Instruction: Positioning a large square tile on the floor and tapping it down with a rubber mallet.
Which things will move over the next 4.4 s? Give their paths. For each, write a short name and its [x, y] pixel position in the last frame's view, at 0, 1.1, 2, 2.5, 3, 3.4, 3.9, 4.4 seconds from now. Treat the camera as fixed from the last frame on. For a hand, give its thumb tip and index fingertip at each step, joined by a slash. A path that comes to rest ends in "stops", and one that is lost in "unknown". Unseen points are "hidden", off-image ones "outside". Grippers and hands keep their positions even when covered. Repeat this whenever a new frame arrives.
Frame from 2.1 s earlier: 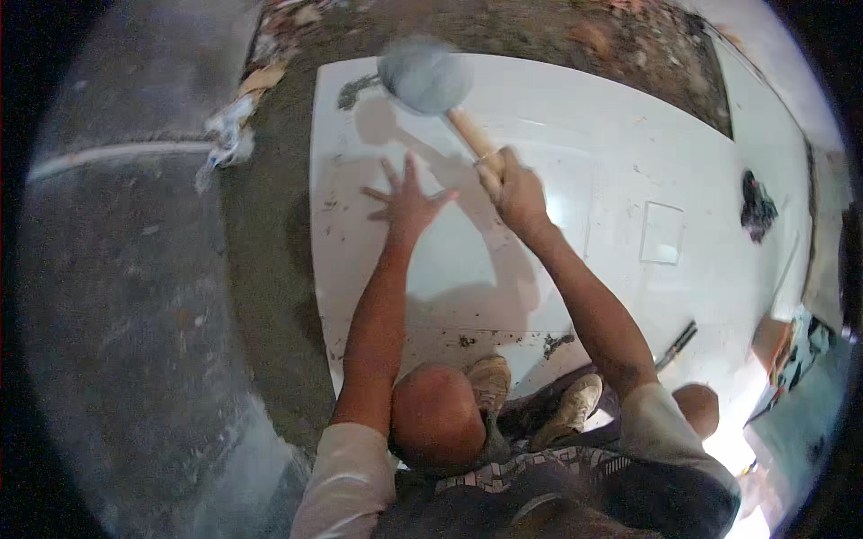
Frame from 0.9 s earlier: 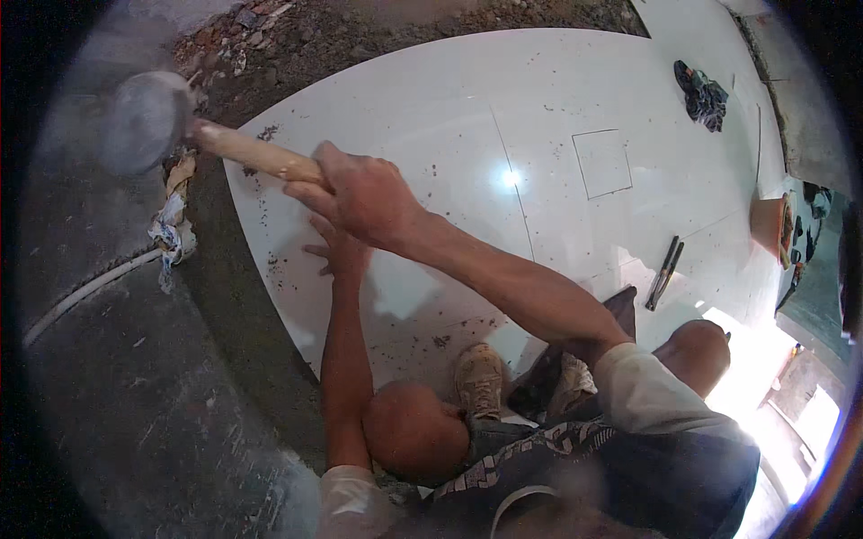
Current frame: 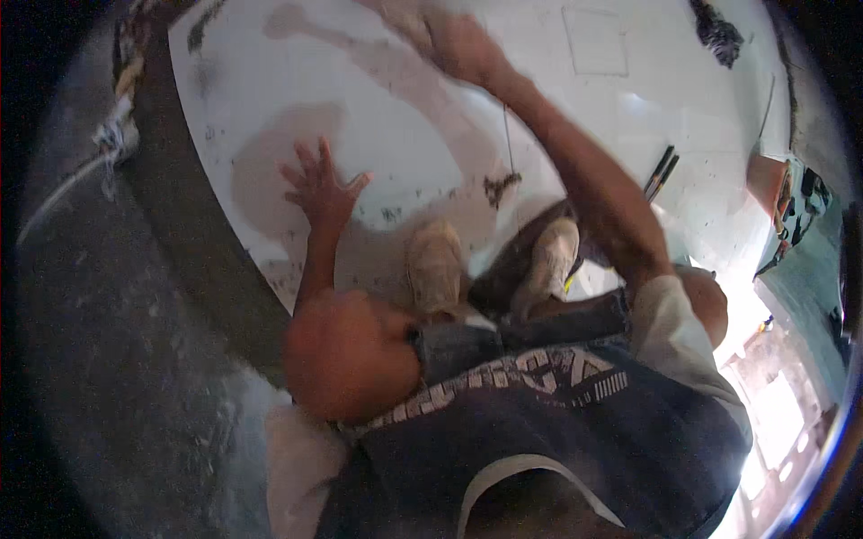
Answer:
rubber mallet with wooden handle: [394, 11] [282, 63] [266, 7] [311, 29] [191, 28] outside [247, 27] [271, 29]
left hand: [382, 173]/[335, 136] [336, 198]/[282, 208] [350, 201]/[295, 207] [354, 202]/[296, 207] [353, 203]/[296, 209] [357, 200]/[300, 205] [352, 186]/[293, 194] [336, 186]/[281, 195]
right hand: [425, 27]/[444, 17] [336, 88]/[363, 72] [316, 44]/[342, 34] [350, 44]/[372, 36] [249, 52]/[276, 30] [319, 33]/[352, 26] [311, 66]/[349, 64] [318, 86]/[348, 83]

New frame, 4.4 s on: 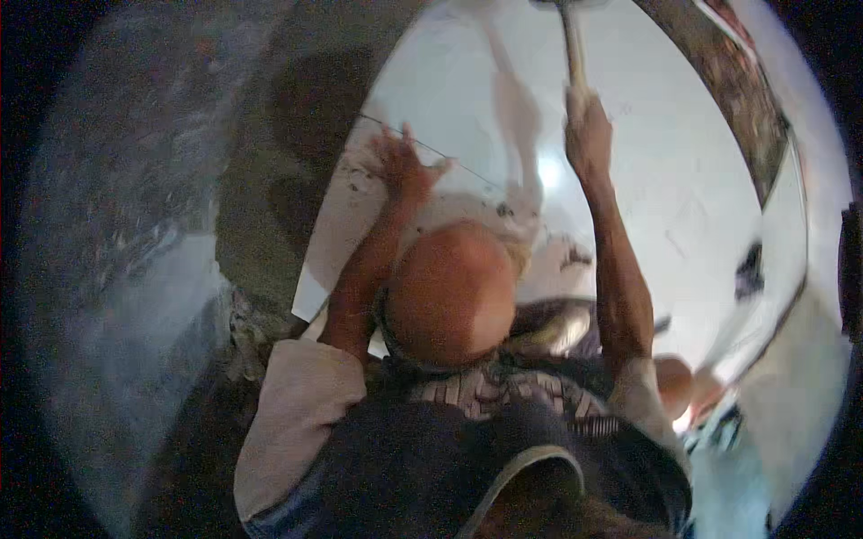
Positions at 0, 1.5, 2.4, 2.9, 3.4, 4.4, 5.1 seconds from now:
rubber mallet with wooden handle: [570, 27] outside [623, 66] [622, 40] outside [633, 77] [626, 79]
left hand: [431, 154]/[383, 114] [503, 107]/[492, 54] [527, 77]/[514, 27] [513, 77]/[500, 23] [528, 74]/[506, 19] [527, 68]/[528, 20] [519, 42]/[496, 8]
right hand: [550, 93]/[555, 110] [610, 67]/[613, 81] [619, 112]/[624, 129] [611, 96]/[618, 111] [608, 65]/[618, 74] [630, 125]/[636, 146] [649, 77]/[649, 73]

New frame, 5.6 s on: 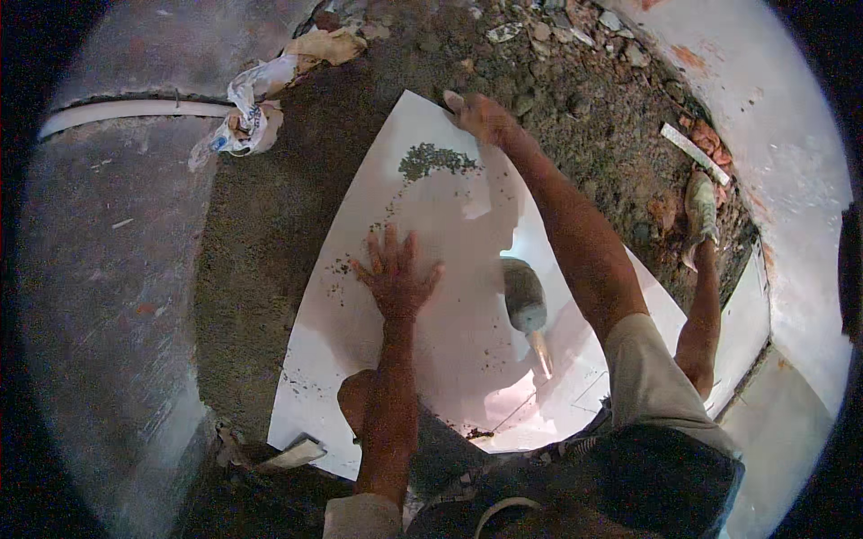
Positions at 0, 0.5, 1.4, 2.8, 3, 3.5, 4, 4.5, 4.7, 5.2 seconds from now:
rubber mallet with wooden handle: [530, 319] [530, 319] [530, 319] [514, 243] [710, 241] [623, 286] [532, 265] [495, 237] [476, 256] [493, 239]
left hand: [440, 260]/[415, 228] [444, 260]/[418, 227] [444, 265]/[418, 233] [443, 285]/[386, 245] [443, 289]/[385, 245] [455, 281]/[396, 238] [457, 271]/[395, 225] [451, 271]/[384, 229] unknown
right hand: [437, 103]/[451, 114] [438, 41]/[445, 36] [376, 149]/[375, 132] [524, 320]/[533, 289] [577, 323]/[566, 271] [531, 322]/[540, 300] [514, 296]/[525, 283] [499, 288]/[517, 286] [489, 298]/[509, 287] [507, 279]/[525, 271]

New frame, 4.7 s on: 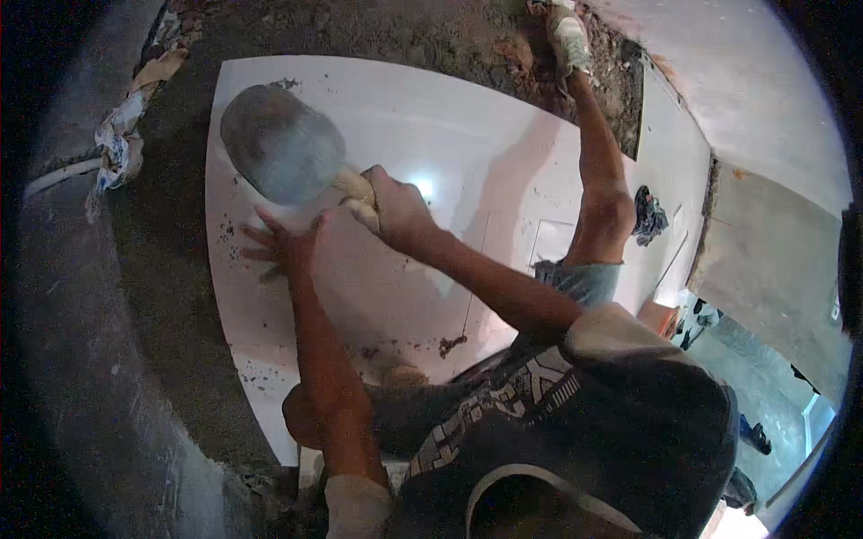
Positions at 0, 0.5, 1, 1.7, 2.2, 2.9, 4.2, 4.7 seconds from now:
rubber mallet with wooden handle: [324, 170] [339, 153] [307, 172] [339, 139] [272, 134] [328, 126] [395, 23] [393, 95]
right hand: [354, 201]/[375, 186] [370, 180]/[387, 167] [366, 209]/[382, 190] [366, 172]/[384, 162] [331, 172]/[349, 156] [368, 163]/[385, 148] [397, 125]/[406, 119] [427, 132]/[441, 132]

